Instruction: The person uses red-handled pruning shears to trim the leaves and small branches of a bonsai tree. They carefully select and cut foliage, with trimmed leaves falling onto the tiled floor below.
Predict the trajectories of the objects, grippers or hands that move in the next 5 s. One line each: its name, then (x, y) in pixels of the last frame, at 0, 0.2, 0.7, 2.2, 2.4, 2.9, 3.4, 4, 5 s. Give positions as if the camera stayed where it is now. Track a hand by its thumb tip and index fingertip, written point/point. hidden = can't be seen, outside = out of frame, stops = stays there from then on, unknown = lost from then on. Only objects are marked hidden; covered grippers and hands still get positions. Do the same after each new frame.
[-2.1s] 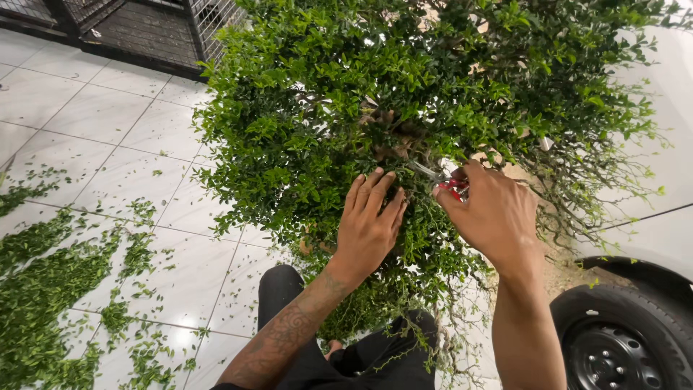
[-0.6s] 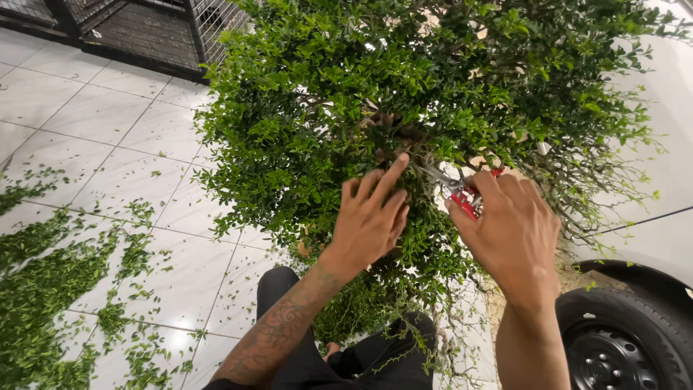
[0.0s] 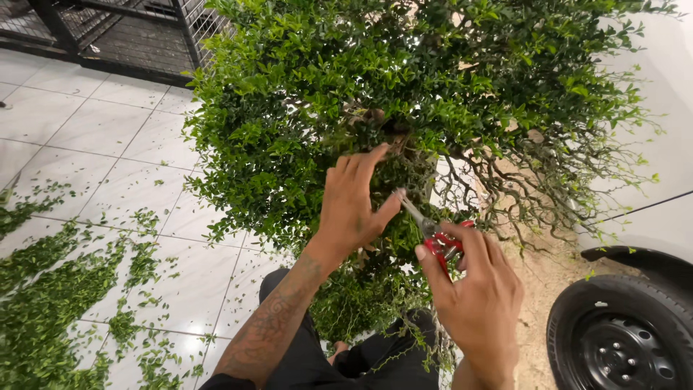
red-handled pruning shears: (432, 232) (446, 218) (425, 192) (425, 189) (434, 192) (422, 189) (429, 197) (420, 188) (429, 183)
left hand: (401, 191)/(384, 148) (387, 171)/(381, 150) (375, 158)/(373, 147) (376, 156)/(382, 151) (375, 161)/(381, 156) (371, 171)/(380, 163) (368, 173)/(374, 163) (368, 169)/(359, 145) (375, 183)/(384, 180)
right hand: (422, 253)/(444, 231) (431, 236)/(465, 215) (415, 206)/(436, 180) (417, 199)/(432, 179) (427, 204)/(448, 183) (414, 196)/(430, 187) (423, 207)/(439, 188) (409, 199)/(425, 180) (421, 194)/(443, 182)

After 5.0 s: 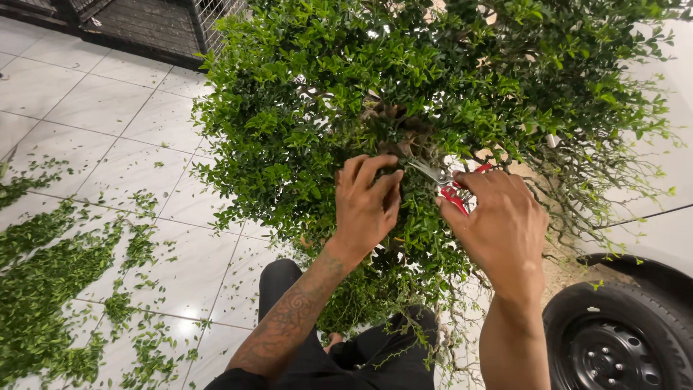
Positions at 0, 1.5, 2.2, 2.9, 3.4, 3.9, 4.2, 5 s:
red-handled pruning shears: (448, 184) (452, 201) (452, 202) (445, 206) stops
left hand: (392, 181)/(402, 178) (395, 163)/(395, 160) (397, 170)/(398, 162) (404, 168)/(405, 158) (400, 168)/(400, 161) (426, 166)/(413, 156) (417, 171)/(410, 170) (413, 168)/(415, 176)
right hand: (440, 195)/(461, 184) (442, 211)/(459, 197) (445, 213)/(460, 197) (433, 217)/(451, 199) (437, 218)/(449, 200) (437, 221)/(454, 201) (438, 221)/(455, 200) (435, 222)/(448, 204)

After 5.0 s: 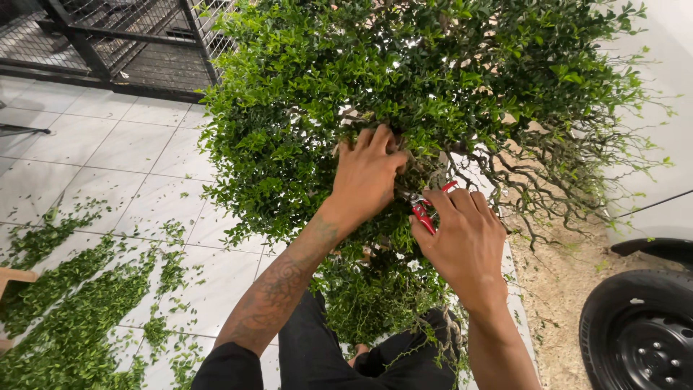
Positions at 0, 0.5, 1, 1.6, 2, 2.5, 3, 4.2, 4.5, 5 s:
red-handled pruning shears: (423, 205) (420, 202) (427, 205) (425, 207) (424, 207) (424, 208) (431, 217) (460, 201) (447, 180) (432, 176)
left hand: (392, 168)/(393, 175) (393, 161)/(385, 164) (391, 165)/(395, 168) (386, 164)/(394, 173) (390, 164)/(392, 167) (395, 157)/(397, 168) (396, 182)/(412, 167) (390, 177)/(387, 180) (389, 180)/(388, 179) (390, 184)/(392, 181)
right hand: (414, 216)/(428, 198) (412, 214)/(428, 197) (419, 219)/(433, 199) (415, 218)/(430, 200) (415, 218)/(431, 201) (413, 218)/(430, 202) (420, 225)/(433, 203) (452, 216)/(469, 195) (442, 191)/(452, 173) (430, 188)/(435, 170)

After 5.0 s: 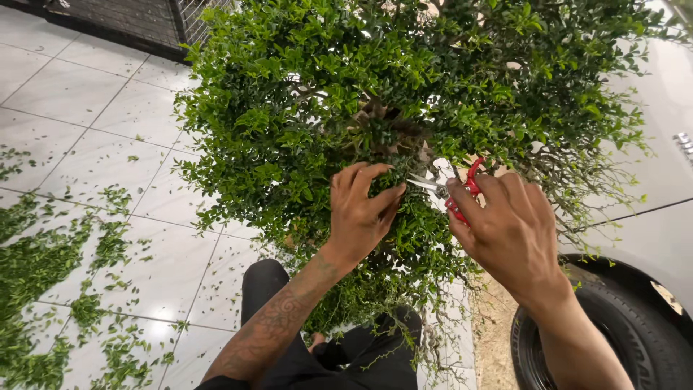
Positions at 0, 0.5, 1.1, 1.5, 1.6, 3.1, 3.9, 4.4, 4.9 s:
red-handled pruning shears: (450, 192) (467, 196) (457, 211) (449, 204) (449, 211) (445, 193) (437, 191) (432, 193) (431, 194)
left hand: (399, 191)/(402, 189) (401, 187)/(393, 180) (400, 179)/(393, 186) (395, 178)/(393, 183) (396, 176)/(395, 174) (374, 168)/(386, 162) (371, 170)/(378, 165) (368, 172)/(374, 167) (368, 166)/(372, 164)
right hand: (447, 205)/(454, 187) (469, 202)/(476, 184) (452, 221)/(465, 197) (442, 217)/(454, 197) (444, 226)/(455, 211) (436, 207)/(453, 189) (431, 205)/(443, 186) (426, 208)/(441, 190) (424, 209)/(440, 190)

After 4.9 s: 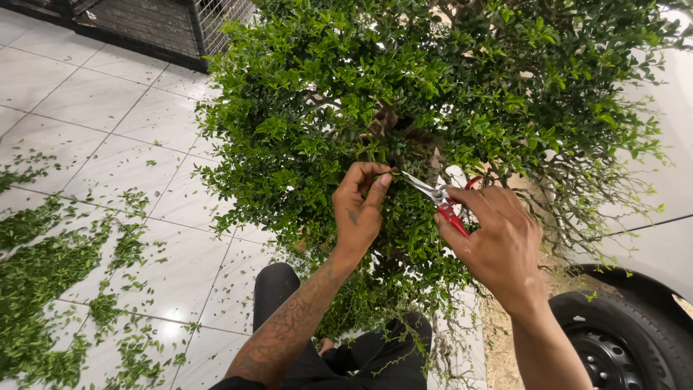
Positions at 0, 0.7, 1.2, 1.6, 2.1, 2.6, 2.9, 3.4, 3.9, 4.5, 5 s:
right hand: (435, 214)/(451, 196) (435, 216)/(447, 194) (453, 213)/(463, 196) (437, 218)/(451, 196) (437, 216)/(450, 194) (437, 216)/(451, 195) (436, 216)/(450, 196) (436, 217)/(450, 196) (449, 216)/(460, 196) (444, 214)/(454, 198) (440, 214)/(450, 200)

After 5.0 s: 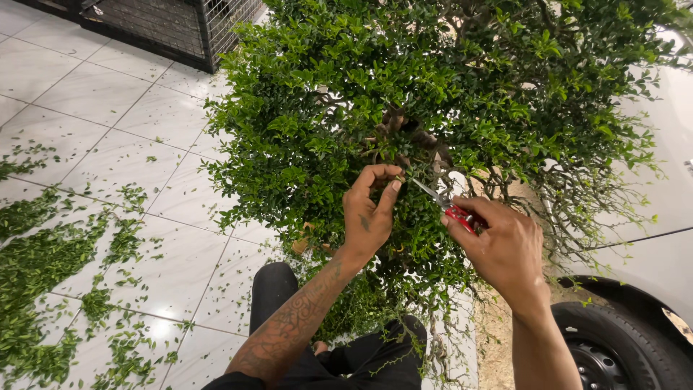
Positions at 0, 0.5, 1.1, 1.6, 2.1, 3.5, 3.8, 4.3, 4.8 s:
red-handled pruning shears: (450, 208) (448, 204) (446, 202) (444, 204) (450, 206) (459, 208) (453, 225) (478, 227) (458, 224)
left hand: (391, 179)/(397, 170) (388, 173)/(390, 165) (389, 172)/(390, 165) (387, 174)/(392, 162) (385, 178)/(386, 165) (377, 175)/(382, 159) (412, 184)/(410, 166) (413, 186)/(411, 164) (408, 185)/(410, 170)
right hand: (445, 213)/(455, 201) (444, 219)/(455, 199) (442, 216)/(453, 198) (438, 219)/(451, 200) (444, 221)/(455, 200) (456, 223)/(471, 203) (446, 237)/(459, 217) (470, 242)/(485, 221) (449, 235)/(465, 217)

